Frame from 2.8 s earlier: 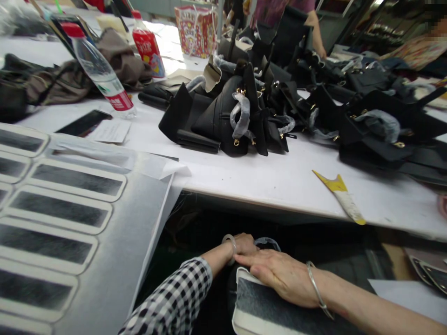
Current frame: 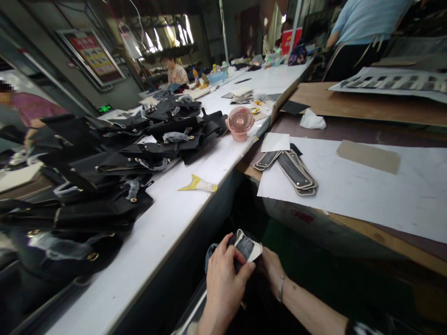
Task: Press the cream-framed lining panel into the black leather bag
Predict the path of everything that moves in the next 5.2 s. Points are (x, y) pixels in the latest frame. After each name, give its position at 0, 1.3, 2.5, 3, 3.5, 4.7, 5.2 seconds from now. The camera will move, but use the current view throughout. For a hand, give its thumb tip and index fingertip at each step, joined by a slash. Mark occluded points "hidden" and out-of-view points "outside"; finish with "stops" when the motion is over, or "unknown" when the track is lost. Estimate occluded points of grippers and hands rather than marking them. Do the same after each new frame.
black leather bag with cream-framed panel: (230, 279) (216, 298) (228, 287) (228, 289) (229, 295) (227, 265) (232, 258)
left hand: (246, 265)/(243, 266) (216, 327)/(221, 332) outside/(208, 329) outside/(231, 326) (178, 323)/(187, 307) (250, 213)/(265, 247) (252, 245)/(261, 248)

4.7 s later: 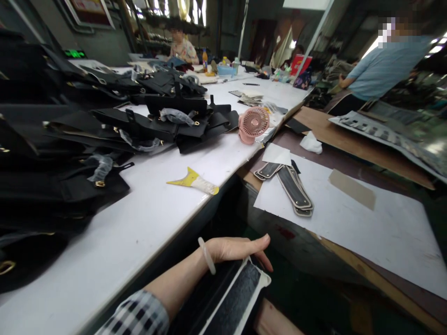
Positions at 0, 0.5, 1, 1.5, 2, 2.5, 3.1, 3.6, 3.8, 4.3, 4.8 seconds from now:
black leather bag with cream-framed panel: (229, 300) (235, 289) (228, 306) (229, 302) (230, 302) (232, 294) (224, 304) (234, 309) (238, 307) (243, 291) (240, 303)
yellow forked scraper tool: (195, 181) (195, 181) (255, 200) (284, 296) (281, 294) (272, 297) (259, 297) (300, 289) (273, 280) (231, 244) (246, 237)
left hand: (268, 235)/(274, 277) (271, 280)/(270, 279) (263, 290)/(272, 274) (268, 286)/(270, 255) (267, 280)/(267, 250) (265, 279)/(267, 243) (256, 254)/(260, 242) (246, 259)/(244, 251) (248, 258)/(251, 256) (248, 254)/(253, 256) (246, 255)/(249, 278)

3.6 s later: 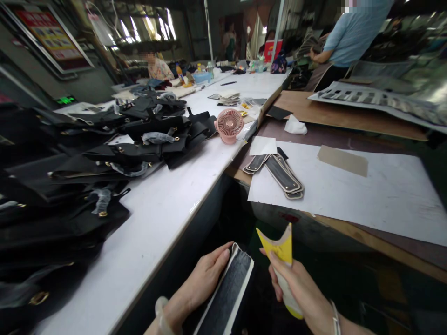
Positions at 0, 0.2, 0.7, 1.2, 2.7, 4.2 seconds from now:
black leather bag with cream-framed panel: (227, 293) (229, 291) (232, 277) (230, 287) (234, 276) (226, 292)
yellow forked scraper tool: (284, 265) (265, 263) (230, 239) (241, 230) (246, 237) (252, 234)
left hand: (231, 249)/(235, 243) (233, 248)/(241, 246) (232, 244)/(242, 246) (231, 246)/(239, 265) (230, 249)/(231, 240) (234, 255)/(239, 246)
right hand: (265, 253)/(262, 274) (251, 249)/(247, 259) (224, 251)/(229, 257) (234, 233)/(241, 237) (224, 234)/(237, 231) (244, 218)/(249, 242)

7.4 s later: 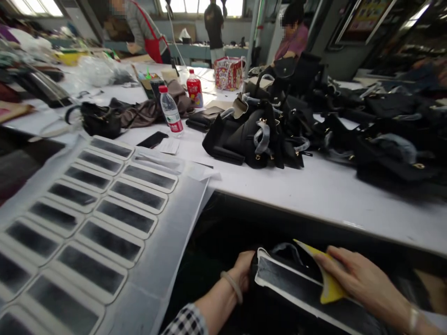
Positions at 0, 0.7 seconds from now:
yellow forked scraper tool: (334, 277) (269, 245)
right hand: (317, 256)/(331, 271) (249, 236)/(265, 237)

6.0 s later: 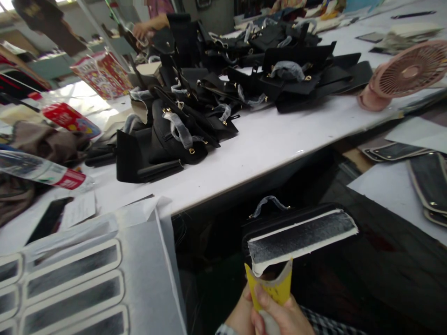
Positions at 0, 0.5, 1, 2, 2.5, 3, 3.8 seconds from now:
black leather bag with cream-framed panel: hidden hidden (301, 235) (309, 226) (310, 238) (306, 242) (299, 241)
yellow forked scraper tool: (270, 294) (272, 290) (274, 286) (306, 261) (325, 245) (288, 136) (298, 135)

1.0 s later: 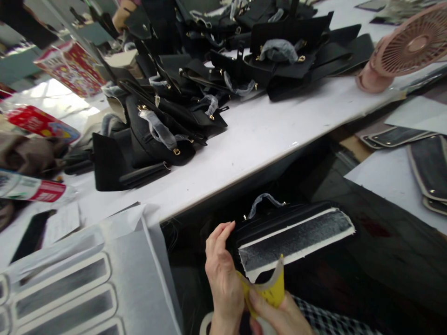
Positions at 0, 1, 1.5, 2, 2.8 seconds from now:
black leather bag with cream-framed panel: (293, 244) (303, 230) (304, 246) (300, 250) (293, 245)
yellow forked scraper tool: (265, 298) (298, 274) (319, 259) (281, 127) (291, 127)
left hand: (224, 245)/(236, 224) (247, 229)/(250, 213) (216, 239)/(219, 217) (242, 265)/(230, 242) (238, 251)/(235, 235)

